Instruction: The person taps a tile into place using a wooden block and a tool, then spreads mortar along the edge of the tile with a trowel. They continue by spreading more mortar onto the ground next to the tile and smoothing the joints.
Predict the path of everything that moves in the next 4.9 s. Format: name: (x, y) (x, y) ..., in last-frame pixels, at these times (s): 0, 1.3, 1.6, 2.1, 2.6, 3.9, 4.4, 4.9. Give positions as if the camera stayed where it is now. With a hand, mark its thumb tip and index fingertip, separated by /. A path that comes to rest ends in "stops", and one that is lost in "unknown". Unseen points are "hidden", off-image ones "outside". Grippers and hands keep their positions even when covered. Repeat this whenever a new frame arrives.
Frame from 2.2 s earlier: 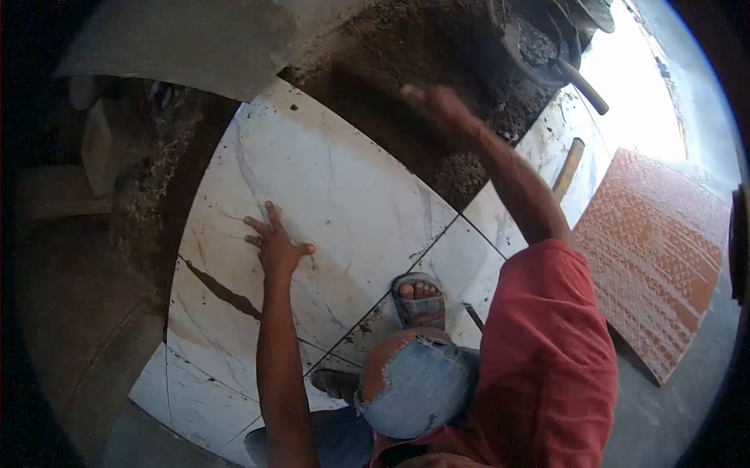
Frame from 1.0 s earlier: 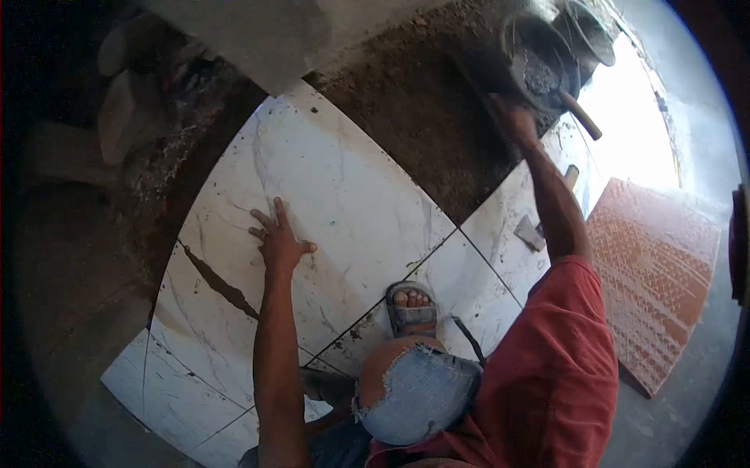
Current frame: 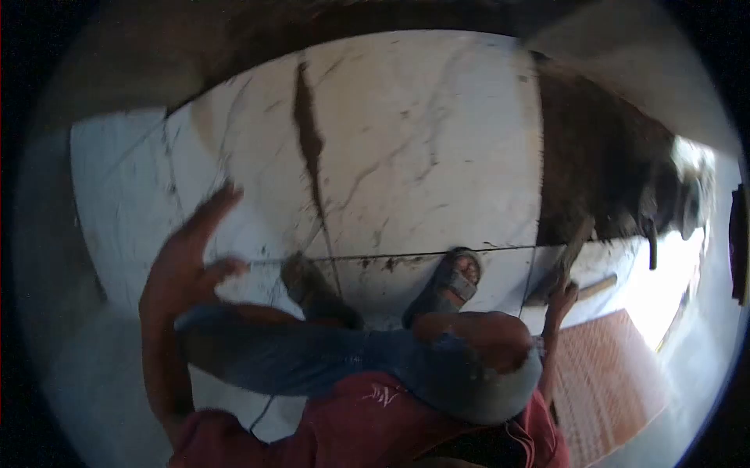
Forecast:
long flat trowel: (562, 264) (545, 284) (543, 284) (420, 226) (351, 210) (342, 43) (371, 41) (396, 23)
left hand: (243, 260)/(236, 191) (209, 258)/(212, 227) (224, 240)/(226, 213) (186, 249)/(185, 210) (158, 277)/(156, 243) (155, 302)/(145, 267) (169, 303)/(158, 259) (173, 306)/(162, 260)
right hand: (562, 272)/(565, 282) (555, 283)/(573, 279) (539, 289)/(552, 288) (438, 229)/(451, 216) (352, 204)/(362, 192) (325, 33)/(320, 24) (363, 30)/(387, 24) (363, 42)/(370, 32)

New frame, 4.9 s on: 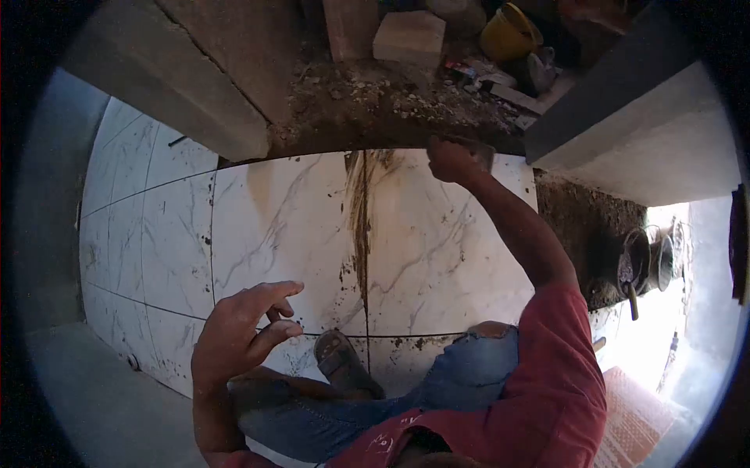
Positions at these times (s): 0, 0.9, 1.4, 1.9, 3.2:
long flat trowel: (455, 147) (457, 145) (436, 142) (416, 140) (498, 133)
left hand: (301, 330)/(297, 287) (236, 292)/(224, 249) unknown
right hand: (430, 158)/(434, 151) (453, 159)/(460, 153) unknown

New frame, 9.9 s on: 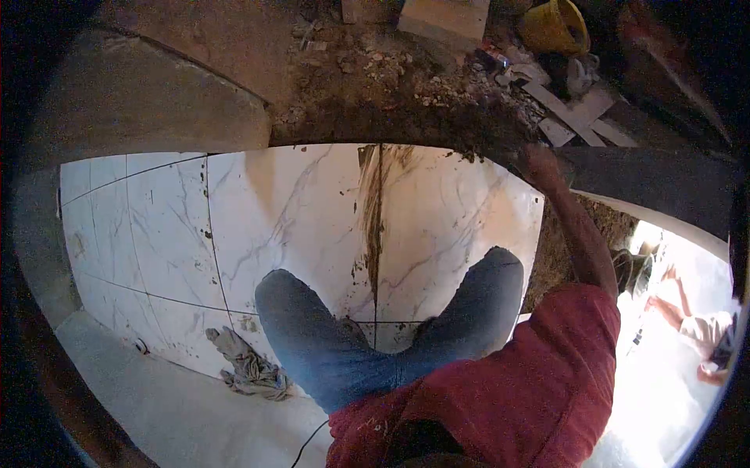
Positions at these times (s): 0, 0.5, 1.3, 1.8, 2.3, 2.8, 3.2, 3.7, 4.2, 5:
long flat trowel: (518, 161) (512, 160) hidden hidden hidden (440, 136) (434, 132) (472, 183) (525, 279) (541, 155)

